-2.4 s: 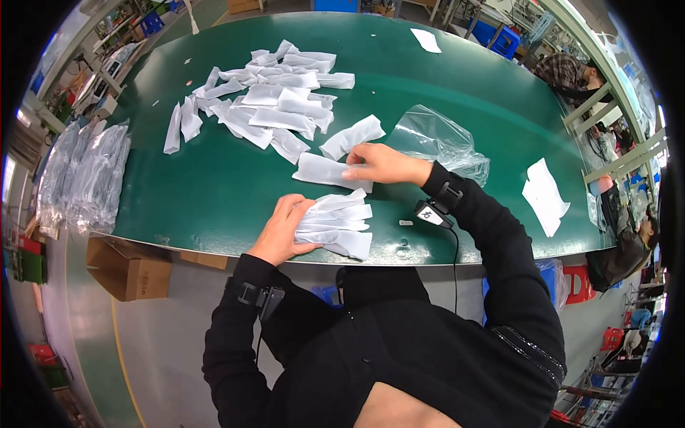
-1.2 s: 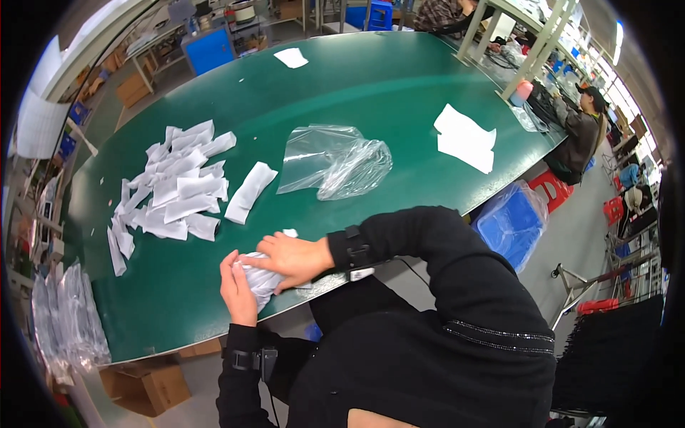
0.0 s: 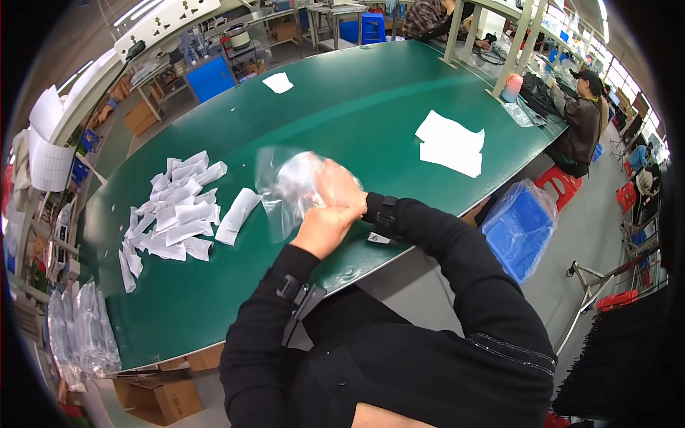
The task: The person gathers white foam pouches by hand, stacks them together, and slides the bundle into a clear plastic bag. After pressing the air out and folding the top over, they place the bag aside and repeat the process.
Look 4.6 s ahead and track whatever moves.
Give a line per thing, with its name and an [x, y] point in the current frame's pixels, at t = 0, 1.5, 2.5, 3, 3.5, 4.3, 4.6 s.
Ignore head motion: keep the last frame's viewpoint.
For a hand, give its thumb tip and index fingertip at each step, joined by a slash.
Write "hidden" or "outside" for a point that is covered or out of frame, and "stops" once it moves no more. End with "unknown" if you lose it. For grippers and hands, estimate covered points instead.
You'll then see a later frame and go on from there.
clear plastic bag: [300, 190] [345, 187] [320, 175] stops
bundle of white foam pouches: [302, 177] [348, 156] [342, 160] stops
white foam pouch: [238, 215] [238, 215] [220, 260] [227, 290] [271, 287] [262, 283] hidden
white foam pouch: [197, 248] [197, 248] [197, 248] [192, 242] [210, 265] [241, 277] hidden
white foam pouch: hidden hidden [177, 237] [177, 237] [177, 237] [177, 237] [190, 247]
left hand: [345, 218]/[354, 209] [344, 246]/[336, 243] [218, 269]/[198, 260] [230, 311]/[224, 305] [261, 310]/[250, 298] [247, 305]/[238, 291] [251, 307]/[232, 284]
right hand: [305, 189]/[310, 162] [347, 163]/[340, 142] [219, 271]/[205, 260] [197, 232]/[193, 233] [221, 232]/[218, 238] [222, 241]/[216, 239] [220, 259]/[218, 255]

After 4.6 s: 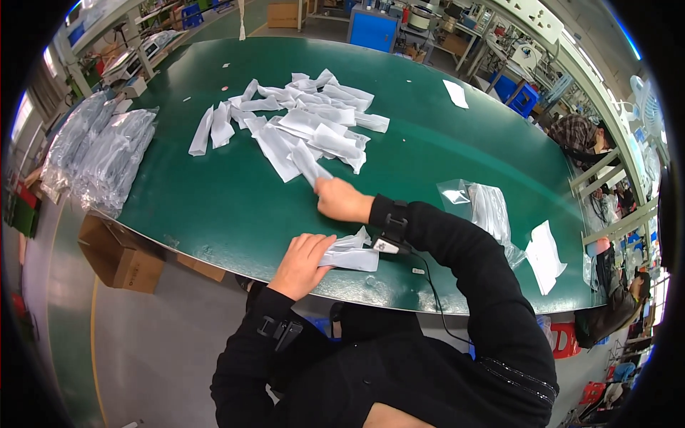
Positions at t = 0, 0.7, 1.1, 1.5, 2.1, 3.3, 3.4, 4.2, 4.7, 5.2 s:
bundle of white foam pouches: [348, 253] [347, 249] [350, 244] [354, 247] [351, 249] [359, 248] [360, 249] [331, 246] [353, 247] [517, 297]
white foam pouch: [309, 166] [323, 217] [343, 229] hidden hidden hidden hidden hidden hidden hidden
white foam pouch: [336, 142] [336, 142] [336, 143] [348, 184] [343, 231] hidden hidden hidden hidden hidden
left hand: [328, 268]/[334, 236] [326, 254]/[330, 232] [330, 267]/[334, 240] [331, 269]/[332, 235] [333, 270]/[335, 239] [333, 273]/[336, 233] [333, 273]/[336, 233] [322, 257]/[316, 216] [329, 221]/[336, 207] [468, 264]/[467, 254]
right hand: [321, 198]/[321, 193] [340, 220]/[337, 205] [358, 170]/[358, 163] [365, 199]/[365, 193] [361, 222]/[359, 222] [374, 243]/[380, 240] [382, 235]/[390, 234] [330, 275]/[319, 223] [351, 264]/[348, 223] [495, 303]/[508, 271]

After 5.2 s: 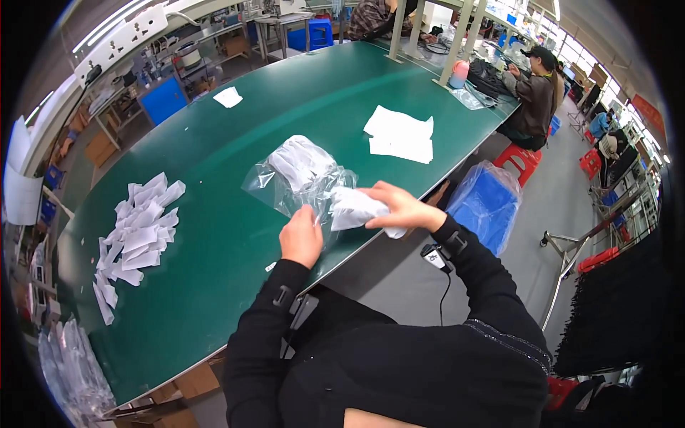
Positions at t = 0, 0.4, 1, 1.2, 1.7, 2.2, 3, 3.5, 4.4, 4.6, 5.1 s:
clear plastic bag: [300, 180] [293, 185] [283, 187] [293, 186] [261, 188] stops
bundle of white foam pouches: [361, 210] [275, 194] [255, 190] [252, 188] hidden hidden hidden hidden hidden hidden hidden
white foam pouch: [120, 278] [120, 278] [120, 278] [120, 278] [128, 273] [137, 282] stops
white foam pouch: hidden hidden hidden hidden hidden [175, 275] [164, 283] [217, 299] [215, 300] hidden hidden
white foam pouch: hidden hidden hidden hidden hidden [163, 291] [163, 291] [178, 283] [197, 292] hidden hidden
white foam pouch: hidden hidden hidden hidden hidden [125, 285] [125, 285] [125, 285] [150, 292] [146, 302] hidden
white foam pouch: hidden hidden hidden hidden hidden [137, 266] [137, 266] [137, 266] [137, 266] [137, 266] [157, 289]
left hand: [317, 219]/[307, 214] [303, 210]/[296, 209] [310, 226]/[302, 223] [222, 240]/[214, 226] [159, 269]/[150, 242] [190, 315]/[160, 298] [175, 307]/[152, 297] [219, 322]/[208, 312] [210, 313]/[192, 296] [223, 319]/[205, 300] [216, 315]/[187, 293]
right hand: [369, 224]/[357, 188] [283, 214]/[288, 196] [273, 202]/[270, 179] [311, 218]/[303, 207] [192, 236]/[180, 223] [206, 274]/[197, 262] [171, 273]/[167, 269] [201, 263]/[198, 261] [210, 262]/[207, 263] [211, 269]/[209, 272] [204, 259]/[202, 259]

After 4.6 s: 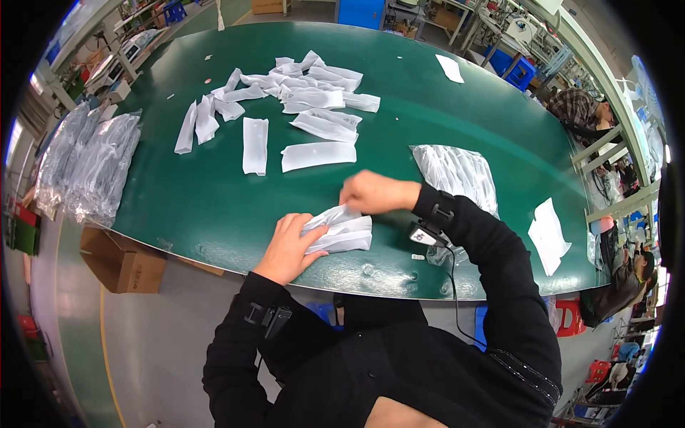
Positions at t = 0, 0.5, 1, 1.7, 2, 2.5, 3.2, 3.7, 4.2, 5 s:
clear plastic bag: [457, 184] [457, 184] [457, 184] [457, 184] [457, 184] [477, 200] [471, 196] [471, 189] stops
bundle of white foam pouches: [339, 230] [337, 233] [343, 236] [328, 232] [317, 241] [499, 268] [478, 183] hidden hidden hidden
white foam pouch: [255, 146] [255, 146] [255, 146] [255, 146] [255, 146] [255, 146] [255, 146] [255, 148] [313, 217] [333, 230]
white foam pouch: [318, 155] [311, 190] [345, 211] hidden hidden hidden hidden hidden hidden hidden
white foam pouch: [361, 102] [361, 102] [361, 102] [361, 102] [361, 102] [361, 102] [361, 102] [361, 102] [351, 96] [342, 123]
left hand: [321, 254]/[324, 227] [320, 248]/[319, 210] [326, 266]/[325, 220] [326, 263]/[317, 206] [322, 258]/[313, 209] [463, 246]/[466, 223] [465, 234]/[466, 219] [264, 176]/[265, 160] [298, 216]/[302, 190] [315, 245]/[314, 231]
right hand: [348, 203]/[342, 202] [344, 185]/[341, 183] [349, 139]/[348, 137] [337, 253]/[319, 205] [329, 255]/[317, 215] [493, 296]/[509, 255] [457, 186]/[483, 167] [447, 185]/[450, 172] [311, 136]/[308, 108] [354, 220]/[345, 217]

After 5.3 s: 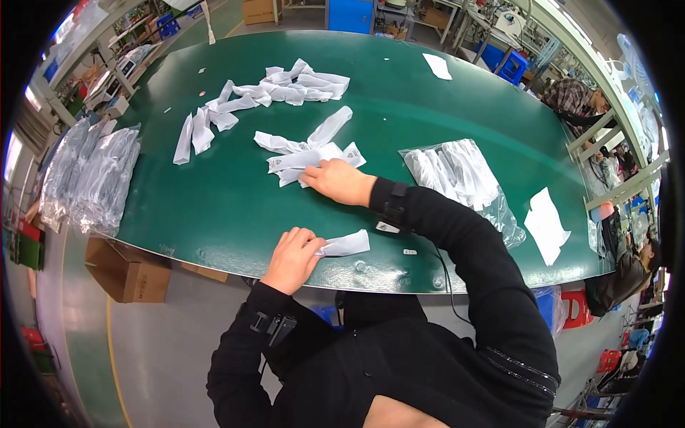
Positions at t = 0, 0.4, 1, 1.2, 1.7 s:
white foam pouch: [348, 158] [300, 188] [329, 236] [342, 232] [340, 232]
white foam pouch: [300, 160] [300, 160] [300, 160] [297, 161] [323, 223]
right hand: [319, 183]/[311, 181] [335, 185]/[330, 176] [354, 228]/[347, 222] [334, 172]/[328, 166] [351, 211]/[351, 218]

